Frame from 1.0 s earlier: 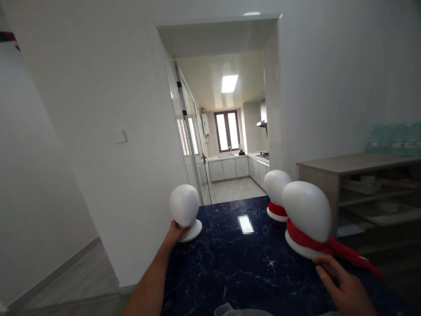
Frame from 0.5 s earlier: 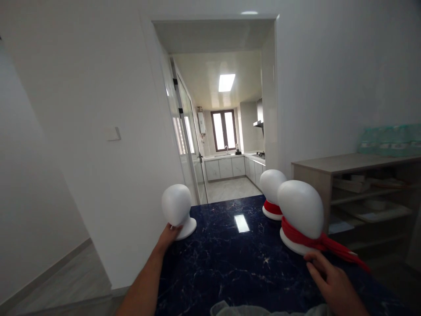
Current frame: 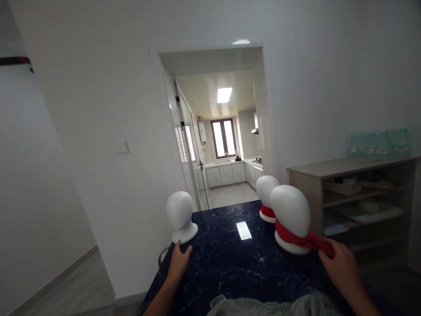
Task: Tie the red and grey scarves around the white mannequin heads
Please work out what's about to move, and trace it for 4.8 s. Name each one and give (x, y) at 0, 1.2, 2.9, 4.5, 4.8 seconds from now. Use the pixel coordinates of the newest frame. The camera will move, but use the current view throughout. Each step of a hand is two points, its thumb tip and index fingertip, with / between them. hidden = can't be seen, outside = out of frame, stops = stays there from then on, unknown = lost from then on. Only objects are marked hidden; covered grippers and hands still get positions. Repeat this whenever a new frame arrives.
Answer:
white mannequin head: (291, 217) (225, 234) (223, 235) (167, 247) (164, 246)
coral red scarf: (310, 241) (246, 261) (326, 299) (280, 301) (280, 301)
left hand: (190, 245)/(183, 239) (228, 272)/(214, 242) (214, 275)/(216, 255) (178, 265)/(170, 255) (174, 264)/(165, 255)
right hand: (319, 247)/(320, 239) (240, 255)/(239, 252) (301, 243)/(305, 238) (311, 247)/(323, 258) (312, 247)/(324, 258)

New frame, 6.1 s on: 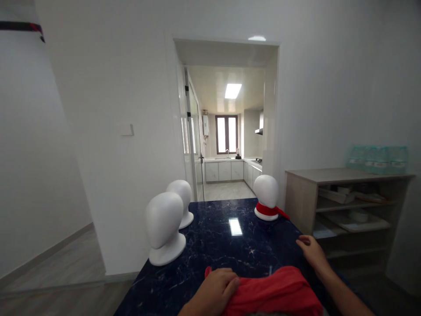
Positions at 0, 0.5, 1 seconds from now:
left hand: (239, 277)/(241, 290) (211, 251)/(220, 262) (215, 252)/(222, 265)
right hand: (297, 238)/(298, 237) (278, 211)/(277, 206) (271, 209)/(271, 209)

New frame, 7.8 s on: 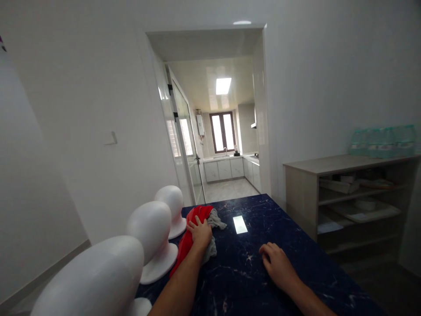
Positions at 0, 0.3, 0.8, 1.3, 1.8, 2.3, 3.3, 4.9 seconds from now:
bright red scarf: (196, 223) (192, 237) stops
grey scarf: (213, 233) (206, 245) stops
left hand: (226, 227)/(220, 222) (246, 270)/(242, 252) (235, 271)/(237, 257) (239, 279)/(240, 260) stops
right hand: (266, 255)/(260, 257) (263, 256)/(259, 258) (226, 283)/(220, 273) (231, 297)/(218, 286) (232, 298)/(225, 288) (232, 298)/(225, 287) (232, 298)/(224, 286) (240, 262)/(241, 269)

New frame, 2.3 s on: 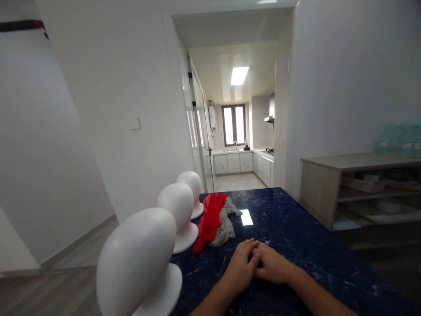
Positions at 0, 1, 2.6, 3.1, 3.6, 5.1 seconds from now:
white mannequin head: (138, 263) (138, 263) (138, 263) (210, 238) (253, 223) (252, 223)
right hand: (252, 272)/(245, 262) (252, 271)/(244, 261) (259, 243)/(260, 248) (251, 244)/(253, 248) (263, 231)/(258, 236) (273, 233)/(265, 226)

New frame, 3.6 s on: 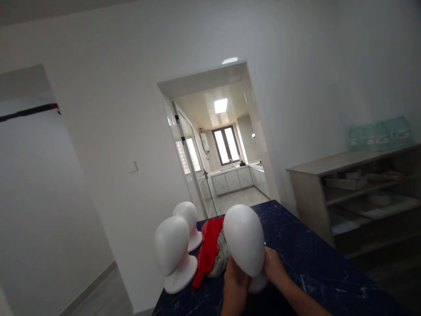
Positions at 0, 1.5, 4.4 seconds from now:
bright red scarf: (209, 248) (208, 244) (258, 293)
left hand: (253, 268)/(238, 247) (205, 238)/(205, 244) (260, 300)/(266, 294)
right hand: (256, 250)/(253, 257) (268, 250)/(260, 245) (262, 263)/(264, 267)

